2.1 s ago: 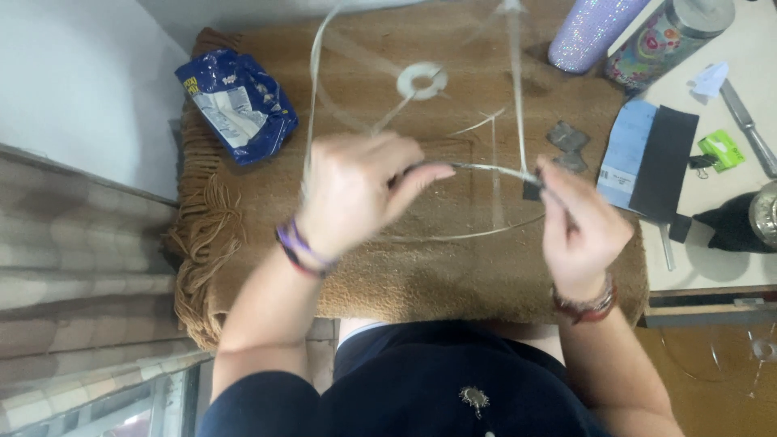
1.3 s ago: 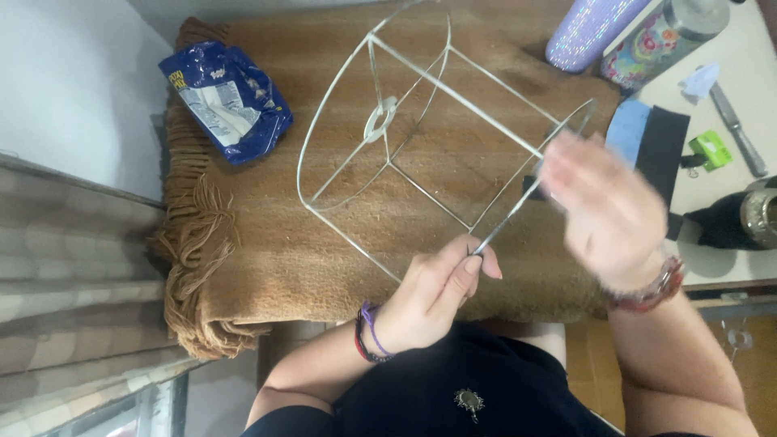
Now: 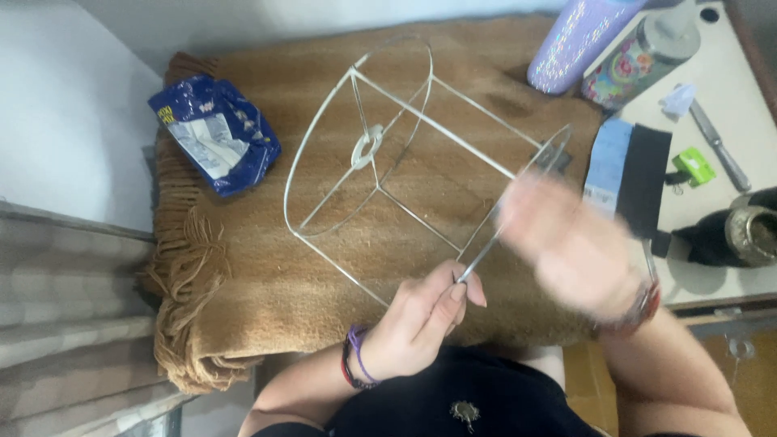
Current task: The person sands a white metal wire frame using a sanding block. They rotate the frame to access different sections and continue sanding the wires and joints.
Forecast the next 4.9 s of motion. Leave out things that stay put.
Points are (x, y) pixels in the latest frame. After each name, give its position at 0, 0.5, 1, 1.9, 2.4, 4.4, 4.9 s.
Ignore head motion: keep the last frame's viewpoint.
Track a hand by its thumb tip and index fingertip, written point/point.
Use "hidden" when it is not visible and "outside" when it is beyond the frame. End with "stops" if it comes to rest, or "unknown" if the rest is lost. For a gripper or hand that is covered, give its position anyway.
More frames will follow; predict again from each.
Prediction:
white wire lampshade frame: (422, 182) (422, 171) (425, 170) (438, 153) (442, 150) (435, 130) (432, 128)
small blue-backed sandpaper piece: hidden (518, 183) (541, 153) hidden hidden (495, 133) (506, 129)
left hand: (458, 287)/(477, 300) (462, 276)/(478, 291) (462, 275)/(477, 289) (465, 274)/(447, 284) (466, 273)/(448, 286) (430, 232)/(434, 253) (431, 233)/(433, 253)
right hand: (527, 232)/(501, 219) (514, 224)/(505, 213) (522, 203)/(511, 203) (552, 207)/(522, 207) (522, 230)/(493, 227) (485, 197)/(477, 194) (513, 209)/(496, 207)

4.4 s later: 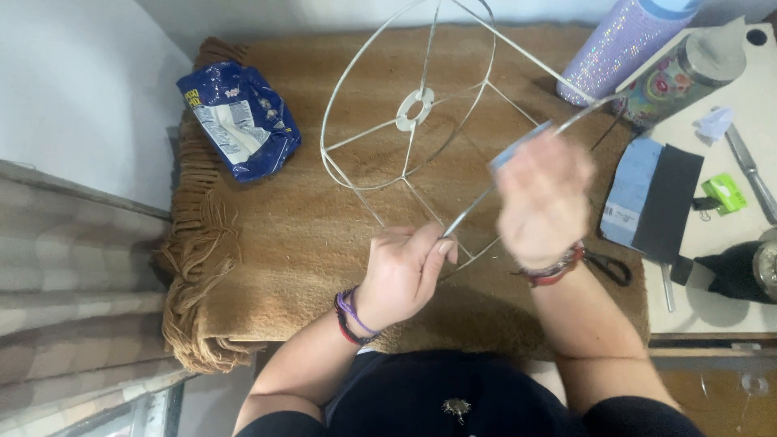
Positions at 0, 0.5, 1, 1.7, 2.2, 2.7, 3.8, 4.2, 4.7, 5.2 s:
white wire lampshade frame: (459, 140) (455, 137) (483, 139) (437, 119) (421, 153) (428, 152) (430, 137) (425, 133) (439, 128) (442, 131)
small blue-backed sandpaper piece: (520, 148) (531, 145) (509, 192) (533, 194) (594, 201) hidden hidden hidden hidden hidden
left hand: (444, 242)/(446, 263) (445, 243)/(445, 262) (469, 259)/(459, 245) (444, 192)/(463, 211) (469, 274)/(471, 269) (473, 275)/(473, 276) (474, 256)/(471, 253) (467, 251)/(467, 248) (487, 252)/(491, 230) (463, 252)/(460, 262)
right hand: (503, 211)/(495, 208) (530, 226)/(513, 223) (501, 235)/(481, 227) (539, 194)/(534, 204) (592, 213)/(587, 211) (532, 242)/(515, 222) (522, 228)/(506, 211) (523, 237)/(509, 207) (520, 219)/(507, 207) (522, 233)/(506, 214)

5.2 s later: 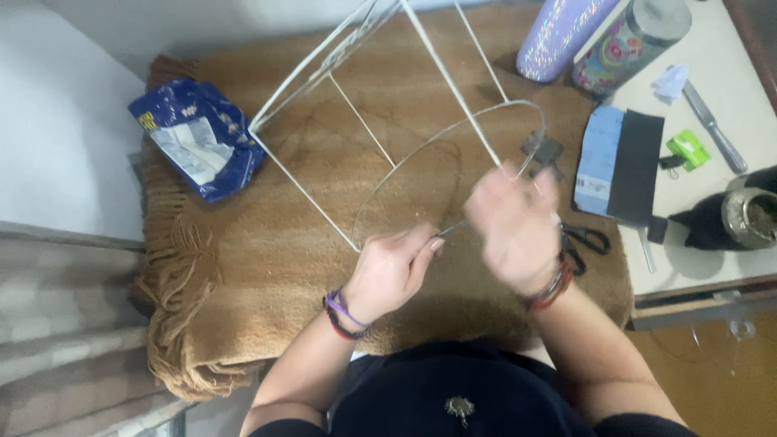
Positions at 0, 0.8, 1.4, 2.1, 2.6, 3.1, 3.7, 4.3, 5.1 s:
white wire lampshade frame: (398, 119) (365, 146) (376, 194) (382, 195) (388, 195) (385, 186) (375, 183) (373, 182) (369, 178)
small blue-backed sandpaper piece: hidden (488, 241) (492, 226) (495, 215) hidden hidden (500, 253) (542, 236) (453, 262)
left hand: (437, 239)/(435, 249) (366, 228)/(298, 212) (421, 321)/(369, 275) (423, 338)/(368, 300) (440, 342)/(395, 310) (432, 336)/(374, 307) (401, 321)/(340, 291) stops
right hand: (492, 212)/(474, 195) (499, 244)/(487, 239) (467, 291)/(441, 281) (553, 212)/(505, 206) (494, 284)/(459, 281) (506, 264)/(473, 252) (493, 248)/(506, 217) (531, 225)/(535, 224) (470, 258)/(454, 256)

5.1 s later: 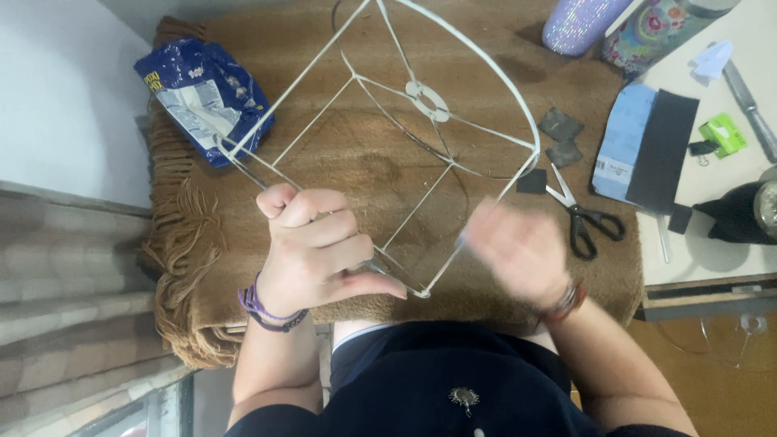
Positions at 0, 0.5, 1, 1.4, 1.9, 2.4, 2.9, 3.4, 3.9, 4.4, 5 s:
white wire lampshade frame: (382, 143) (382, 141) (382, 137) (384, 139) (381, 140) (380, 137) (381, 139) (380, 143) (368, 140) (367, 137) (386, 95)
small blue-backed sandpaper piece: (465, 240) (506, 208) (495, 185) (493, 199) (490, 212) (485, 200) (491, 194) (473, 219) (450, 229) (462, 204) (560, 180)
left hand: (408, 297)/(346, 265) (398, 291)/(337, 261) (399, 289)/(337, 256) (403, 295)/(340, 262) (401, 293)/(337, 259) (392, 288)/(331, 254) (399, 284)/(342, 250) (405, 282)/(348, 248) (388, 264)/(326, 239) (386, 256)/(326, 233) (457, 247)/(445, 199)
right hand: (483, 238)/(466, 234) (550, 208)/(517, 187) (528, 193)/(496, 184) (523, 219)/(487, 204) (511, 213)/(490, 208) (507, 211)/(480, 202) (505, 231)/(465, 208) (492, 244)/(456, 237) (455, 256)/(430, 251) (485, 234)/(442, 227) (573, 192)/(562, 177)

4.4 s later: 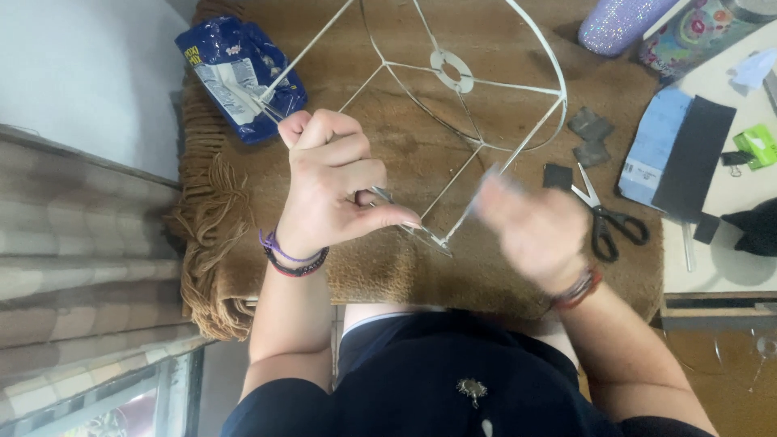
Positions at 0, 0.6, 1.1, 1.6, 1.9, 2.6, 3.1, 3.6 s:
white wire lampshade frame: (413, 109) (431, 73) (443, 93) (425, 131) (436, 141) (447, 151) (439, 152) (414, 143)
small blue-backed sandpaper piece: (492, 191) (591, 174) (514, 203) (508, 210) (528, 198) hidden hidden hidden
left hand: (422, 227)/(363, 203) (487, 228)/(480, 179) (433, 225)/(411, 189) (448, 272)/(449, 273) (446, 265)/(421, 224) (443, 265)/(430, 253) (445, 264)/(425, 256) (435, 255)/(418, 255)
right hand: (512, 222)/(470, 212) (603, 186)/(594, 170) (521, 205)/(511, 195) (518, 211)/(504, 203) (531, 199)/(521, 191) (464, 248)/(441, 237) (485, 218)/(466, 208) (470, 244)/(444, 223)

